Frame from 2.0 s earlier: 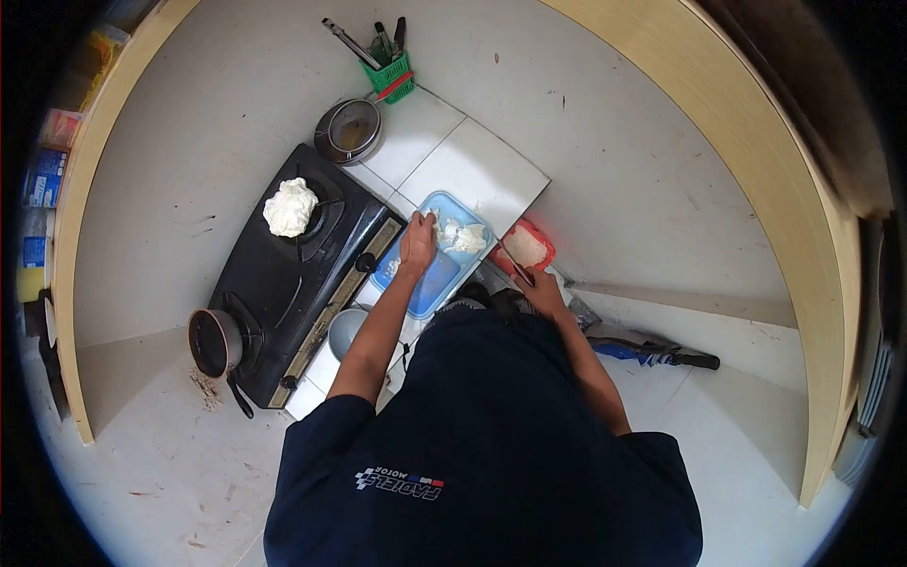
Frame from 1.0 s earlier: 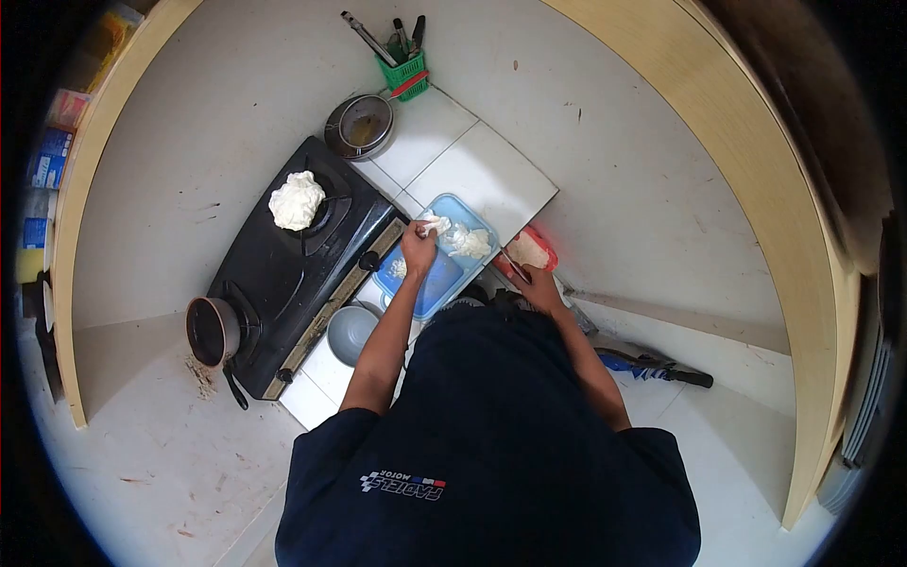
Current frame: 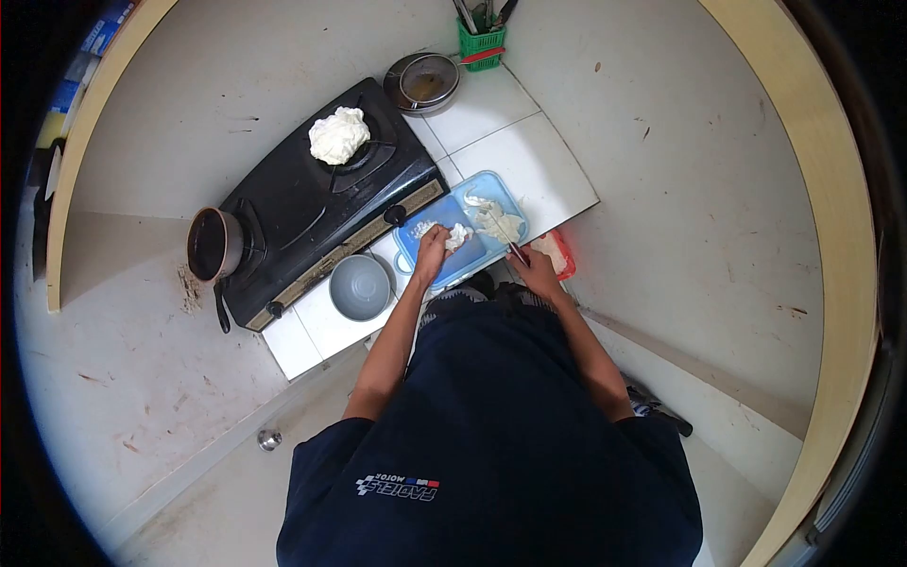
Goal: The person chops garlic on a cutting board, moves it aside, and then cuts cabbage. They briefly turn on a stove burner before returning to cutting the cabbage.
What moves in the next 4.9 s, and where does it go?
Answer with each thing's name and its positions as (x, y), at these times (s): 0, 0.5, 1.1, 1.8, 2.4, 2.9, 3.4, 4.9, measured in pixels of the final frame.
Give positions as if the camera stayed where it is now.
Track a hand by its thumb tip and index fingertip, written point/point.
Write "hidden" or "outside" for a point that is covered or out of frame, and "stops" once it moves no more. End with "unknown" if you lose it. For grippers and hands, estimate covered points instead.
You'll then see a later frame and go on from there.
kitchen knife with dark red handle: (509, 242) (477, 213) (481, 205) (510, 190) (514, 198) (506, 217) (474, 237) (458, 222)
white cabbage leaf piece: (458, 237) (450, 249) (457, 235) (484, 212) (478, 204) stops
left hand: (446, 231)/(453, 233) (435, 244)/(442, 241) (437, 236)/(444, 234) (471, 209)/(479, 197) (473, 223)/(470, 215) (427, 258)/(421, 248) (437, 260)/(444, 258) (450, 251)/(438, 244)
right hand: (508, 258)/(515, 258) (469, 250)/(470, 238) (467, 241)/(474, 232) (496, 216)/(506, 214) (504, 225)/(512, 221) (499, 235)/(510, 241) (474, 259)/(482, 259) (453, 250)/(458, 244)

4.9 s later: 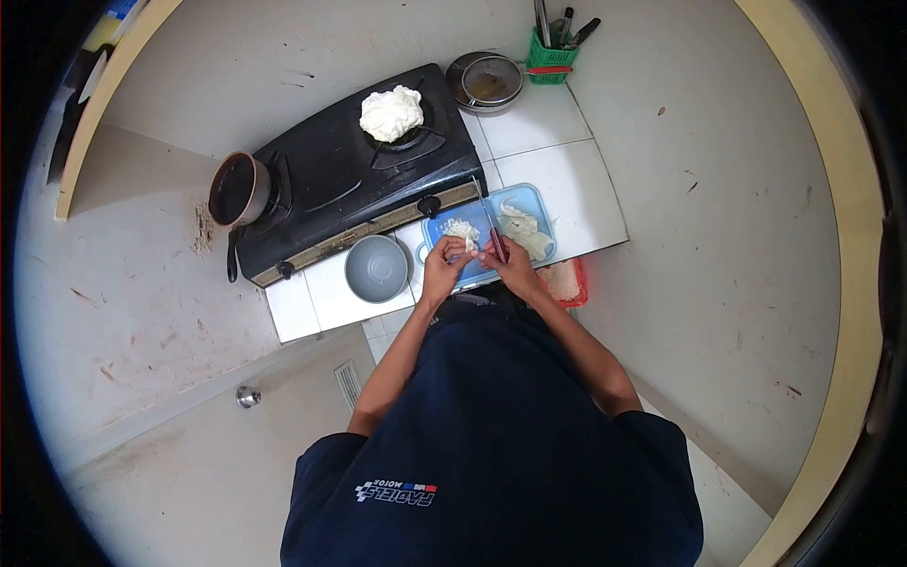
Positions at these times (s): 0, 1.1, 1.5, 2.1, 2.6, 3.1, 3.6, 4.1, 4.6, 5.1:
kitchen knife with dark red handle: (492, 228) (479, 272) (473, 269) (477, 256) (476, 261) (478, 266) (476, 265) (462, 260) (473, 264) (475, 266)
small white cabbage stem piece: (471, 245) (448, 255) (444, 256) (442, 252) (444, 250) (442, 248) (449, 262) stops
left hand: (477, 255)/(467, 244) (448, 259)/(444, 255) (440, 257)/(438, 253) (439, 256)/(438, 249) (438, 250)/(435, 238) (444, 257)/(438, 245) (446, 272)/(448, 256) stops
right hand: (481, 255)/(486, 250) (485, 289)/(494, 284) (480, 287)/(488, 283) (484, 273)/(491, 271) (485, 280)/(492, 276) (488, 285)/(495, 281) (491, 288)/(500, 279) (478, 277)/(489, 271) (488, 281)/(499, 274) (487, 281)/(499, 274)

